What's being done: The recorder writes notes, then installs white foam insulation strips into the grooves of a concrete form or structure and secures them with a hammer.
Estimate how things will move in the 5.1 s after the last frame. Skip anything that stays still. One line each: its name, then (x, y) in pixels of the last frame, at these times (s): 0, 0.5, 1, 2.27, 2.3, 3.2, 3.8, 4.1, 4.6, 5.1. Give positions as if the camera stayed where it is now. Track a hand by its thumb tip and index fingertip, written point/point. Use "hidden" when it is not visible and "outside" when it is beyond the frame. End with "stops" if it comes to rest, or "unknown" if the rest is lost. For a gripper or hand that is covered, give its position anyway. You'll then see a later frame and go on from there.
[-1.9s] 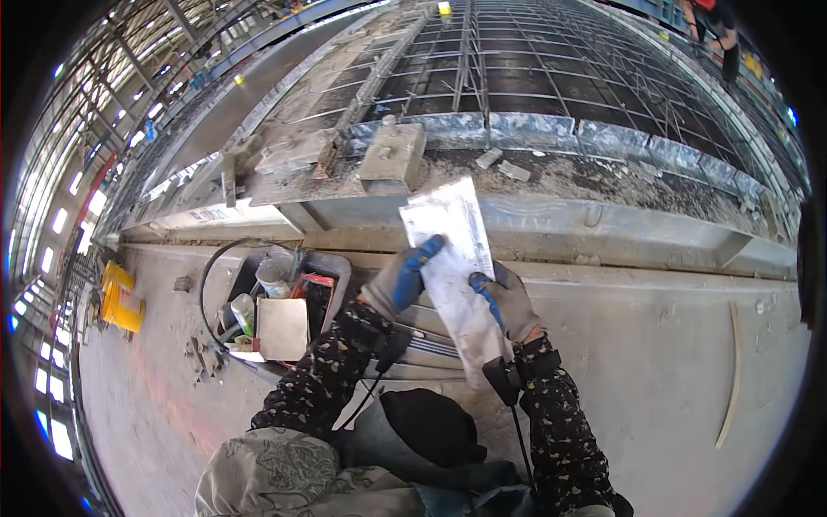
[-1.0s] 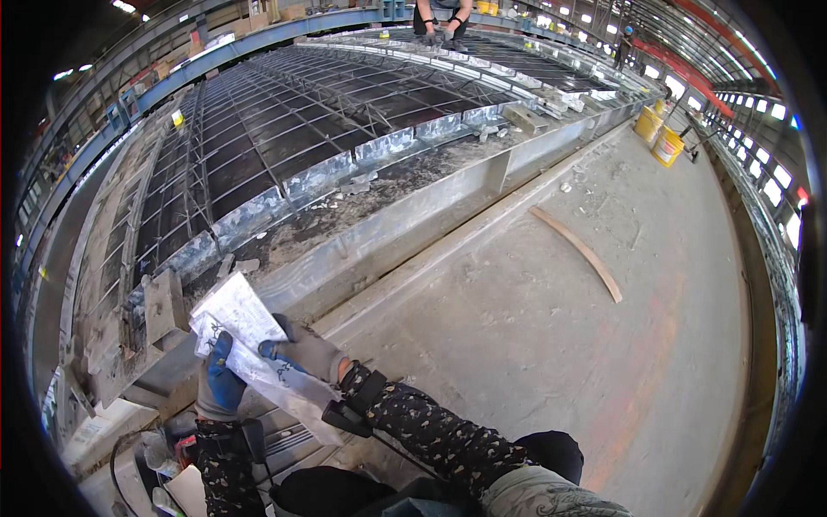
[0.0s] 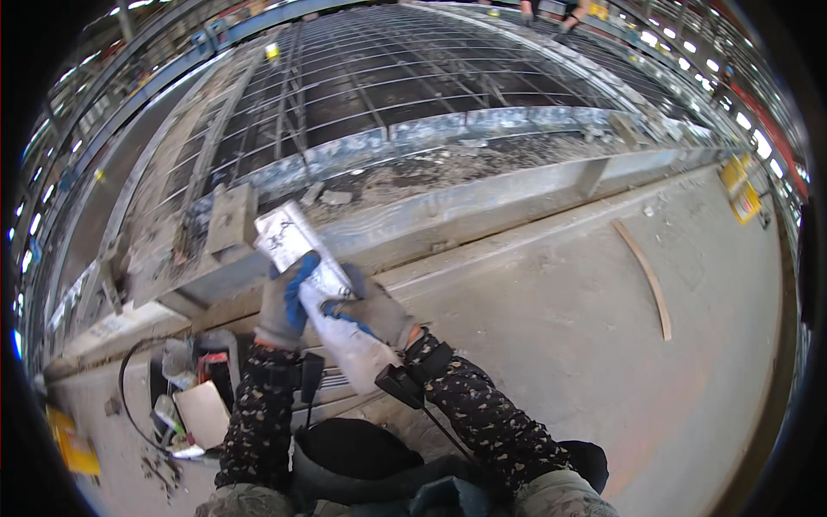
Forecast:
folded white paper sheets: (323, 291) (323, 278) (316, 290) (445, 169) (447, 171) (388, 202) (366, 184) stops
small grey foam strip: (336, 198) (336, 198) (336, 198) hidden hidden (285, 193) (301, 193) (310, 192) (325, 192) (395, 114)
left hand: (306, 262)/(305, 247) (318, 262)/(314, 247) (305, 269)/(301, 263) (364, 168)/(355, 150) (363, 168)/(354, 151) (303, 211)/(296, 185) (301, 202)/(297, 188) (309, 210)/(303, 193) (275, 193)/(305, 180) (249, 208)/(234, 202)
right hand: (330, 308)/(328, 272) (340, 293)/(335, 281) (336, 305)/(335, 283) (490, 200)/(479, 175) (491, 199)/(479, 175) (398, 185)/(376, 174) (382, 181)/(369, 165) (372, 194)/(367, 169) (332, 217)/(329, 187) (397, 112)/(400, 103)

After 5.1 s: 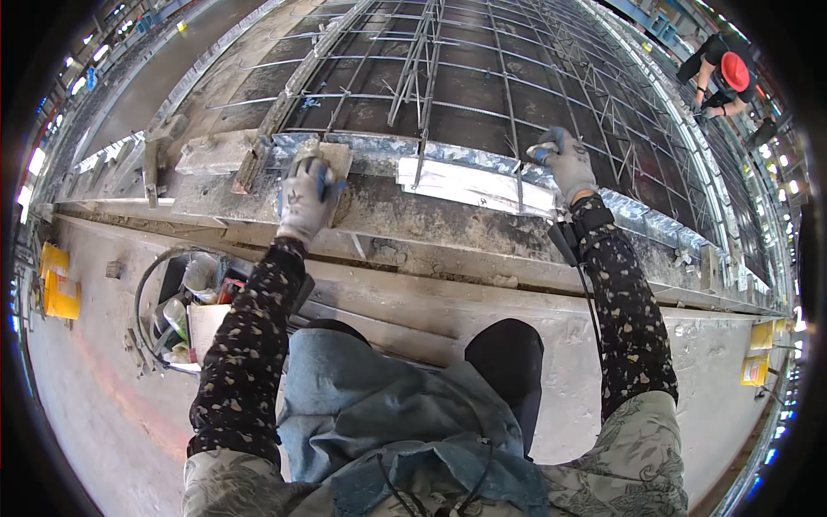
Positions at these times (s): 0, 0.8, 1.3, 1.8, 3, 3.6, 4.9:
small grey foam strip: (538, 153) (518, 158) (514, 154) hidden hidden hidden hidden
small grey foam strip: hidden hidden hidden hidden (410, 117) (425, 137) hidden
left hand: (341, 179)/(325, 162) (339, 184)/(322, 174) (333, 179)/(319, 168) (337, 182)/(323, 168) (326, 169)/(312, 157) (342, 174)/(332, 163) (349, 169)/(340, 158)
right hand: (540, 149)/(546, 139) (534, 152)/(533, 150) (522, 155)/(534, 160) (512, 155)/(524, 161) (422, 126)/(424, 109) (438, 138)/(443, 127) (446, 136)/(444, 128)

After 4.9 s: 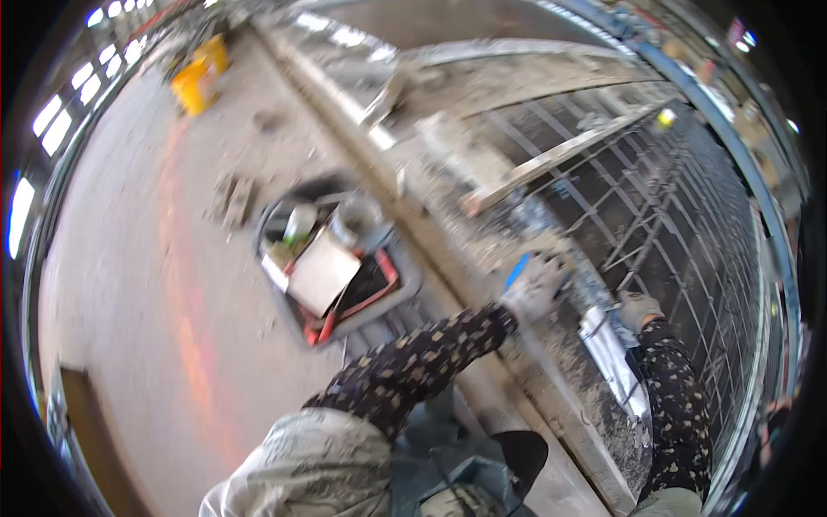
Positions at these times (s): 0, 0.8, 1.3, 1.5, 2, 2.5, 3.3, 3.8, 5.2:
small grey foam strip: hidden hidden (673, 385) (670, 416) (682, 400) (668, 413) stops
left hand: (566, 287)/(566, 271) (554, 281)/(555, 265) (562, 294)/(564, 263) (556, 290)/(559, 261) (548, 284)/(553, 258) stops
right hand: (621, 307)/(622, 298) (562, 308)/(577, 282) (669, 397)/(675, 386) (675, 424)/(680, 414) (682, 407)/(681, 402) (677, 418)/(678, 412) (662, 421)/(667, 417) (664, 433)/(677, 428) (681, 458)/(686, 446)

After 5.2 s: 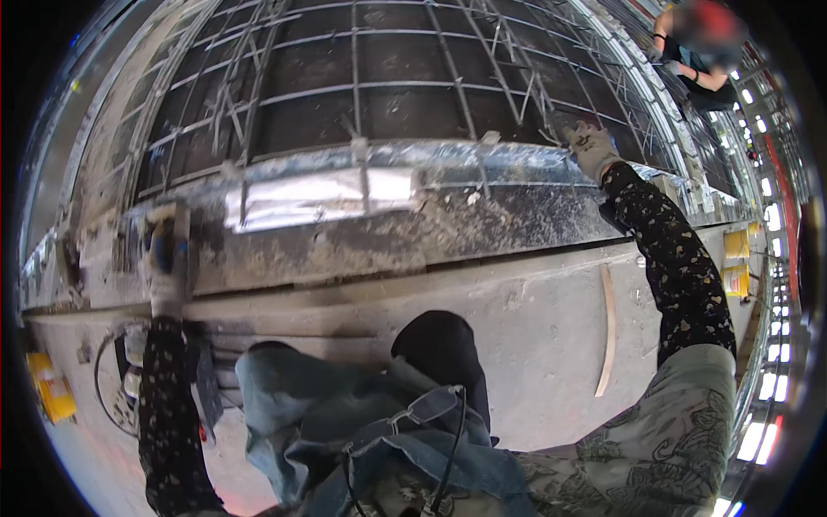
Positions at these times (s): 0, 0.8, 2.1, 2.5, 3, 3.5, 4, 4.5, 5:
claw hammer: hidden hidden hidden hidden (137, 475) (174, 508) (511, 372) (537, 276) (562, 203)
left hand: (180, 242)/(167, 221) (196, 244)/(183, 226) (118, 412)/(112, 409) (149, 424)/(147, 429) (144, 506)/(152, 502) outside outside (577, 360)/(548, 343) (586, 228)/(564, 228)
right hand: (580, 149)/(570, 133) (497, 222)/(511, 191) outside outside outside (567, 468)/(579, 467) (643, 198)/(641, 192) (618, 169)/(610, 164) (584, 176)/(591, 185)

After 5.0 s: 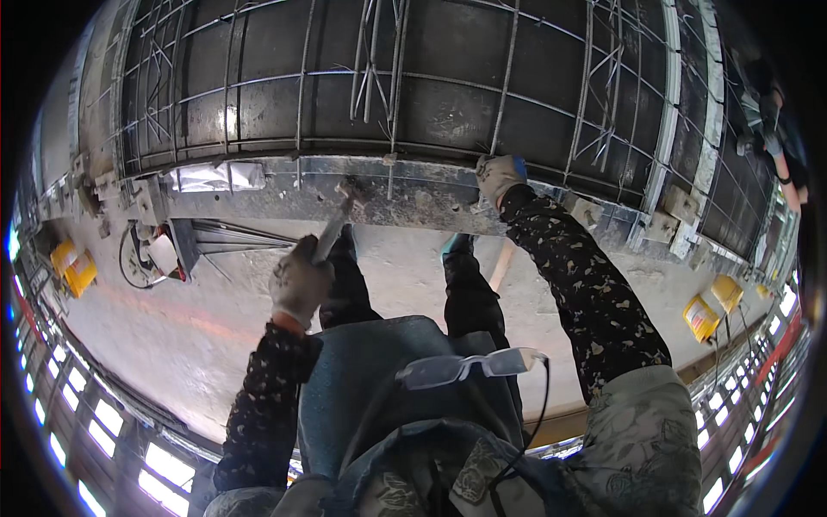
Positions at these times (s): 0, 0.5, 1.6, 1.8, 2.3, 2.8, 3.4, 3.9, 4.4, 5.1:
claw hammer: (333, 229) (352, 203) (346, 207) (343, 212) (343, 209) (344, 207) (409, 269) (440, 175) (356, 168) (219, 138)
left hand: (325, 263)/(320, 251) (338, 227)/(329, 229) (331, 236)/(326, 236) (329, 242)/(324, 242) (330, 242)/(324, 240) (331, 238)/(323, 239) (421, 320)/(423, 308) (404, 333)/(403, 324) (389, 346)/(388, 338) (364, 360)/(367, 353)
right hand: (482, 160)/(492, 171) (501, 198)/(495, 182) (569, 188)/(570, 189) (564, 190)/(572, 193) (556, 179)/(560, 189) (559, 179)/(563, 184) (422, 269)/(414, 263) (436, 200)/(442, 197) (346, 205)/(352, 191) (246, 178)/(253, 158)

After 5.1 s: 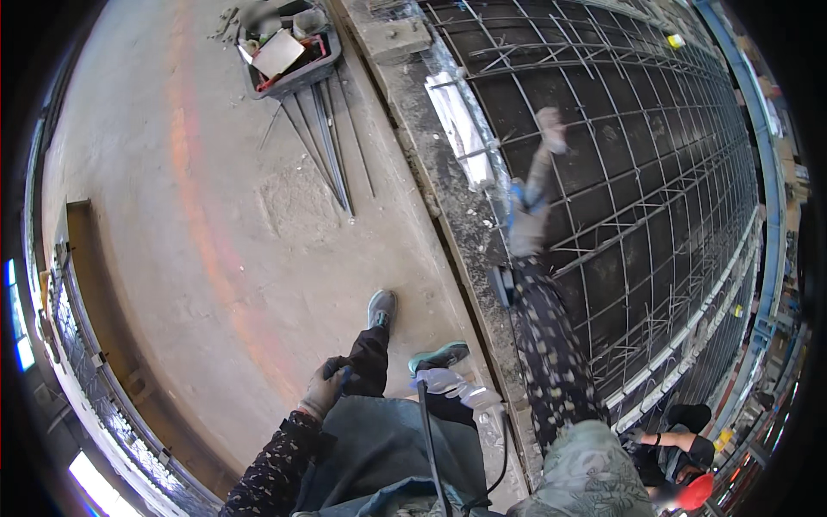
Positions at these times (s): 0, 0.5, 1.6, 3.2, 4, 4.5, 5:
claw hammer: (541, 162) (517, 51) (461, 345) (540, 352) (543, 351) (547, 354) (459, 355)
left hand: (342, 368)/(347, 364) (302, 386)/(306, 386) (445, 382)/(448, 362) (532, 360)/(530, 350) (539, 357)/(537, 347) (540, 359)/(536, 351) (432, 387)/(433, 367)
right hand: (510, 191)/(520, 190) (482, 96)/(490, 95) (511, 376)/(523, 374) (549, 421)/(557, 417) (548, 411)/(547, 412) (547, 407)/(546, 406) (517, 431)/(523, 424)

